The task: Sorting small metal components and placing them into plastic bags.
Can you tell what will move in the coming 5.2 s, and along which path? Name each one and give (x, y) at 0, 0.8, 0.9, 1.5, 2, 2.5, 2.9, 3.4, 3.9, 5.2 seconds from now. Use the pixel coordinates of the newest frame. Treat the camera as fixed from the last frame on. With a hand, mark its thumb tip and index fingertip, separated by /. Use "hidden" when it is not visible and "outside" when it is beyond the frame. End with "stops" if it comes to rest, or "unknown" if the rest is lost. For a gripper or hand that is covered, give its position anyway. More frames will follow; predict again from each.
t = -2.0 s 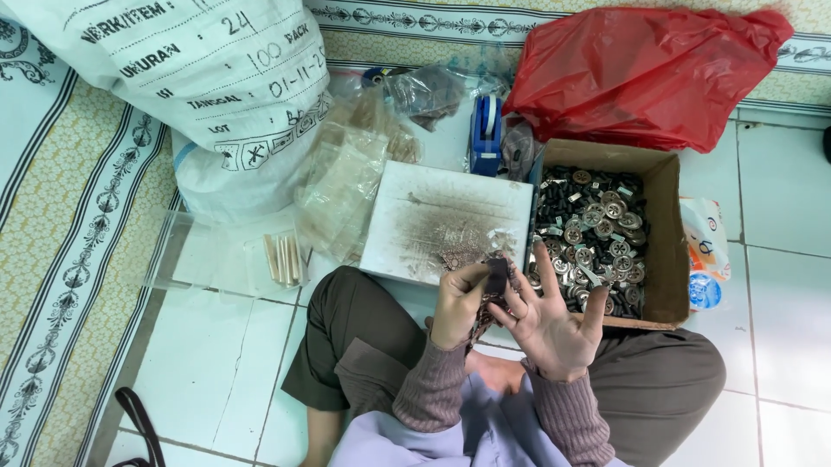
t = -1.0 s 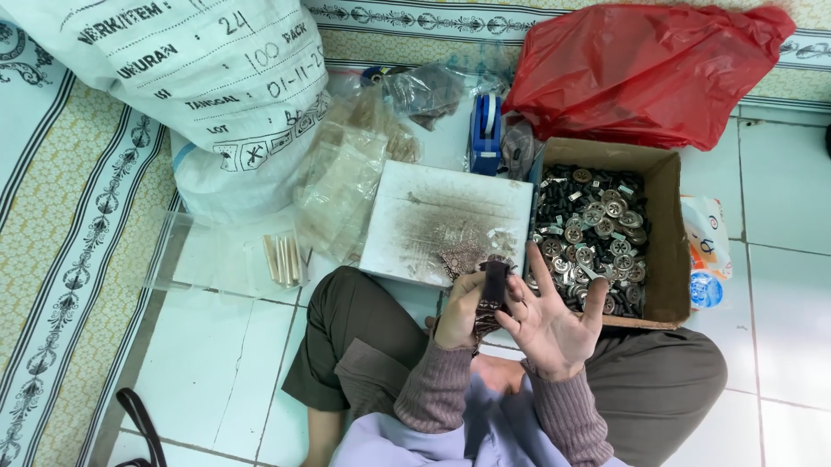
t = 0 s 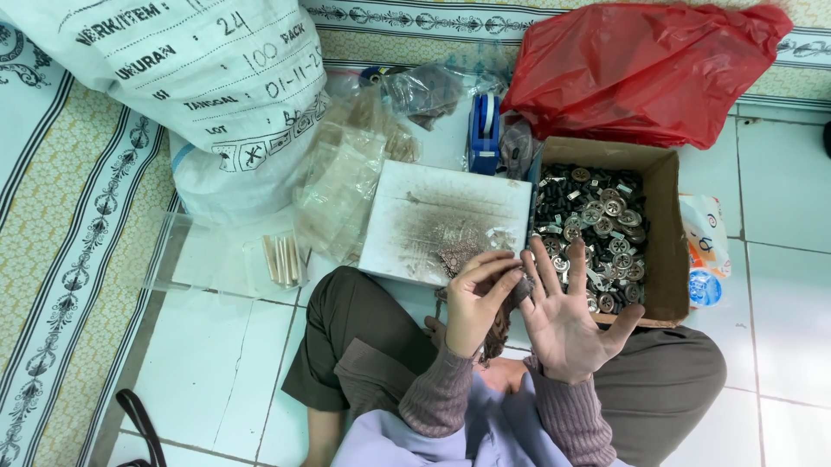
brown patterned cloth: (501, 311) (486, 287) (491, 290) (509, 287) (513, 298) (514, 298) (567, 266) (509, 276) (501, 276) (490, 284)
left hand: (521, 272)/(519, 261) (458, 252)/(476, 261) (465, 255)/(481, 266) (500, 276)/(506, 268) (510, 277)/(514, 276) (515, 275)/(514, 276) (406, 260)/(480, 240) (439, 275)/(531, 282) (460, 296)/(539, 276) (456, 316)/(549, 252)
right hand: (643, 309)/(580, 241) (625, 291)/(578, 276) (617, 295)/(564, 275) (512, 292)/(521, 262) (532, 283)/(518, 282) (530, 283)/(519, 299) (648, 272)/(633, 245) (564, 289)/(540, 271) (546, 265)/(534, 268) (580, 255)/(557, 282)

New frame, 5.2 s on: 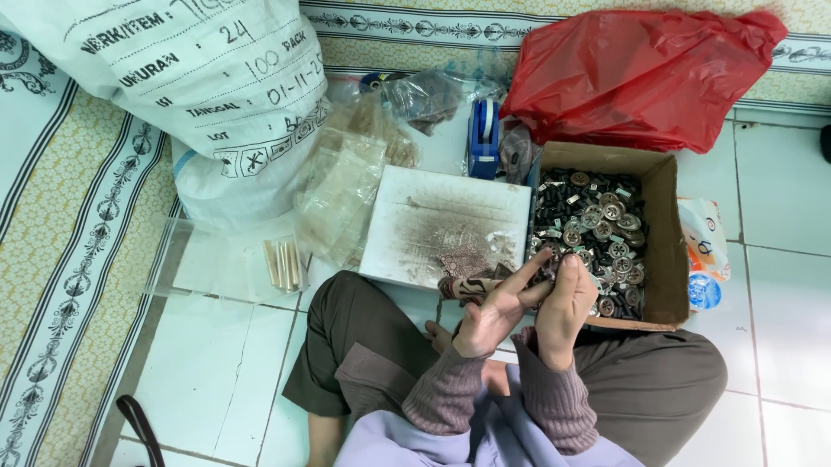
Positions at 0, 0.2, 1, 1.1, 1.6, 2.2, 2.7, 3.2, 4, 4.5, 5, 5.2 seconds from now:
brown patterned cloth: (491, 283) (496, 277) (486, 278) (491, 285) (543, 277) (491, 270) (516, 284) (503, 279) (527, 288) (512, 286) (504, 285) (512, 288)
left hand: (457, 315)/(550, 251) (446, 304)/(538, 251) (467, 354)/(511, 237) (493, 380)/(517, 245) (435, 341)/(474, 240) (434, 339)/(461, 230) (435, 324)/(492, 226) (509, 277)/(485, 226) (524, 288)/(535, 260) (516, 299)/(522, 269) (527, 298)/(537, 266) (528, 305)/(534, 263)
right hand: (580, 254)/(557, 281) (578, 251)/(552, 275) (556, 268)/(535, 280) (570, 266)/(541, 280) (609, 247)/(583, 278) (538, 275)/(510, 297) (556, 270)/(535, 299) (526, 303)/(514, 278) (560, 279)/(546, 284) (520, 296)/(513, 284) (545, 282)/(536, 278) (559, 285)/(549, 276)

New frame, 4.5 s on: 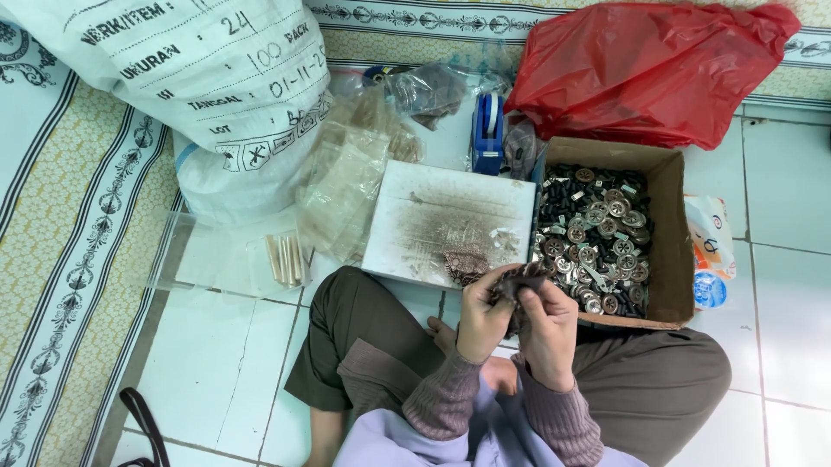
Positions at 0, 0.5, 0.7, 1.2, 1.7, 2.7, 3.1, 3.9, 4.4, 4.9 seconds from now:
brown patterned cloth: (514, 284) (506, 283) (514, 286) (537, 295) (462, 254) (442, 150) stops
left hand: (518, 297)/(524, 267) (529, 296)/(540, 265) (530, 304)/(536, 262) (498, 281)/(504, 278) (456, 263)/(458, 260) (474, 197)/(472, 174) (579, 264)/(584, 239) (553, 277)/(554, 259) (552, 275)/(551, 259) (553, 266)/(557, 255)
right hand: (522, 294)/(516, 282) (547, 281)/(539, 277) (561, 283)/(552, 274) (592, 309)/(589, 314) (456, 266)/(463, 234) (493, 185)/(495, 175) (587, 259)/(619, 243) (572, 275)/(577, 259) (573, 278)/(575, 255) (567, 273)/(572, 253)

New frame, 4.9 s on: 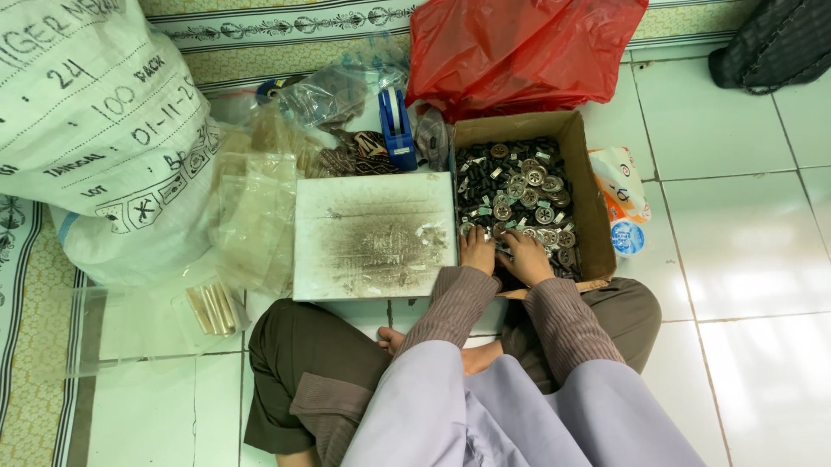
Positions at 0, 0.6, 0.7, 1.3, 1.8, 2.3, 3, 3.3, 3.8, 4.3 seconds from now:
round silver metal component: hidden (504, 236) (507, 236) (516, 238) (509, 233) (503, 225) (487, 228) (433, 226) (429, 235) (429, 232)
left hand: (488, 250)/(490, 238) (502, 239)/(499, 240) (506, 240)/(503, 239) (516, 232)/(516, 237) (511, 236)/(506, 236) (496, 229)/(496, 228) (485, 234)/(479, 230) (432, 227)/(420, 219) (424, 243)/(418, 230) (425, 237)/(418, 217)
right hand: (500, 256)/(500, 235) (506, 240)/(504, 234) (510, 240)/(510, 234) (525, 234)/(527, 229) (511, 243)/(515, 229) (513, 237)/(518, 225) (490, 232)/(489, 230) (439, 232)/(443, 222) (433, 243)/(428, 237) (451, 234)/(443, 219)

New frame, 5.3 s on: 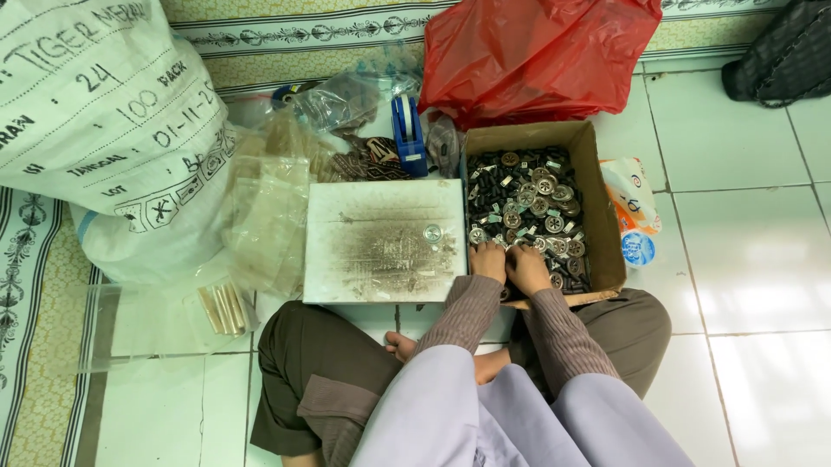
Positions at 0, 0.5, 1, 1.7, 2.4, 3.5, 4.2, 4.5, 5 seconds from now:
round silver metal component: hidden hidden (543, 242) (492, 234) (436, 236) (435, 230) stops
left hand: (495, 258)/(498, 250) (498, 253)/(500, 251) (499, 247)/(499, 242) (469, 235)/(471, 224) (434, 250)/(426, 233) (432, 253)/(428, 234) (507, 267)/(512, 241) (492, 263)/(495, 242) (514, 251)/(509, 240)
right hand: (507, 266)/(510, 255) (510, 264)/(510, 260) (536, 237)/(533, 235) (499, 238)/(503, 233) (441, 238)/(438, 237) (445, 247)/(437, 234) (513, 275)/(520, 246) (510, 270)/(515, 258) (513, 256)/(516, 244)

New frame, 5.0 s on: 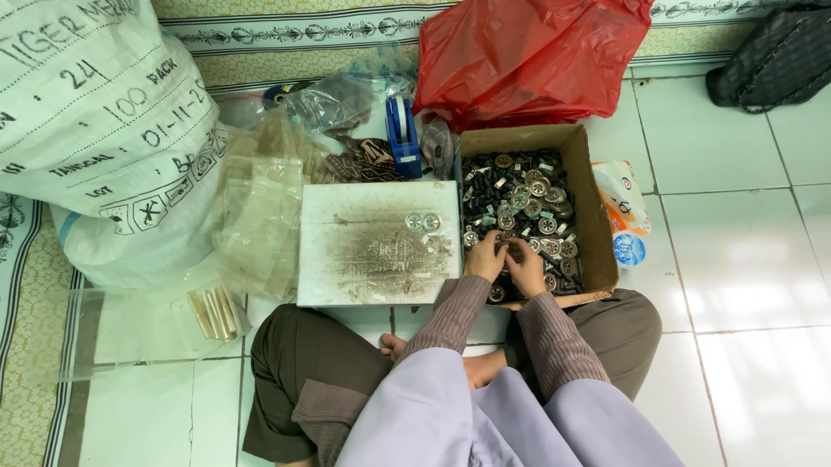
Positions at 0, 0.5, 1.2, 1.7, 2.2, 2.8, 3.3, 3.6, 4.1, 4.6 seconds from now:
round silver metal component: (503, 243) (502, 236) (451, 232) (438, 223) stops
round silver metal component: hidden hidden hidden hidden hidden hidden hidden hidden (504, 240) (464, 225)
left hand: (504, 247)/(499, 236) (495, 246)/(502, 228) (449, 229)/(439, 216) (431, 235)/(429, 218) (429, 235)/(424, 218) (457, 228)/(457, 211) (482, 253)/(476, 237) (486, 256)/(488, 257) (502, 245)/(499, 242) (425, 236)/(413, 214)
right hand: (503, 252)/(506, 239) (501, 249)/(504, 233) (456, 232)/(457, 226) (443, 225)/(447, 212) (439, 232)/(434, 222) (506, 232)/(509, 224) (498, 269)/(504, 248) (496, 262)/(500, 256) (506, 245)/(506, 232) (472, 230)/(473, 227)

